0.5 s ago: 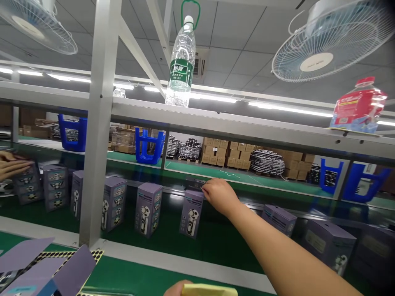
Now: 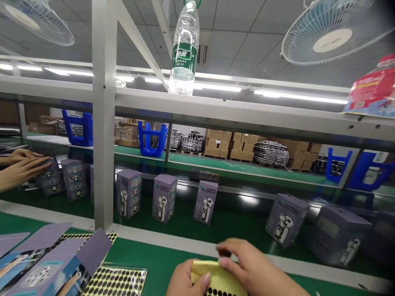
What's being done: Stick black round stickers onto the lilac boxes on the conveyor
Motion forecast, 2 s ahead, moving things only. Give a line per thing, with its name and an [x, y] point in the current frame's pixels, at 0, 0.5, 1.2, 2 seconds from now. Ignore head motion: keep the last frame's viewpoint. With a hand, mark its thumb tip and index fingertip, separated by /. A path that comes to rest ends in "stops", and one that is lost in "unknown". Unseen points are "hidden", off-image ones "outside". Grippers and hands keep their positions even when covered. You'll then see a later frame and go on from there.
yellow sheet of black round stickers: [216, 280] outside outside outside
left hand: [214, 274]/[210, 271] [211, 271]/[208, 275] [208, 267]/[215, 277] [208, 265]/[213, 274]
right hand: [221, 251]/[219, 251] [227, 278]/[228, 286] [229, 279]/[231, 285] [232, 278]/[231, 284]

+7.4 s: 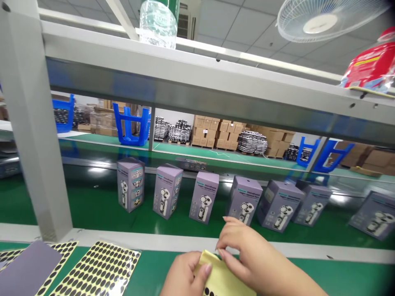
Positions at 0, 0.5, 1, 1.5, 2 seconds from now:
yellow sheet of black round stickers: [221, 280] [224, 273] [224, 289] [225, 283] [217, 283]
left hand: [214, 263]/[213, 278] [214, 260]/[215, 264] [212, 261]/[216, 267] [211, 259]/[214, 262] [205, 255]/[209, 259]
right hand: [223, 248]/[220, 258] [222, 177]/[222, 182] [225, 253]/[223, 261] [204, 172]/[206, 178] [222, 254]/[219, 259]

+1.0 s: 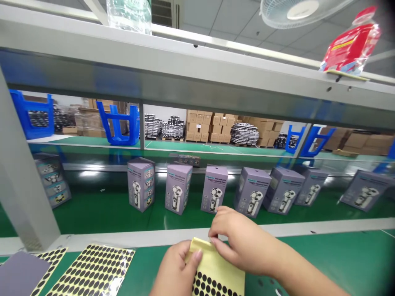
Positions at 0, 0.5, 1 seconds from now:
left hand: [205, 248]/[209, 253] [204, 247]/[208, 249] [198, 243]/[203, 247]
right hand: [216, 239]/[215, 247] [195, 165]/[197, 170] [214, 241]/[211, 246]

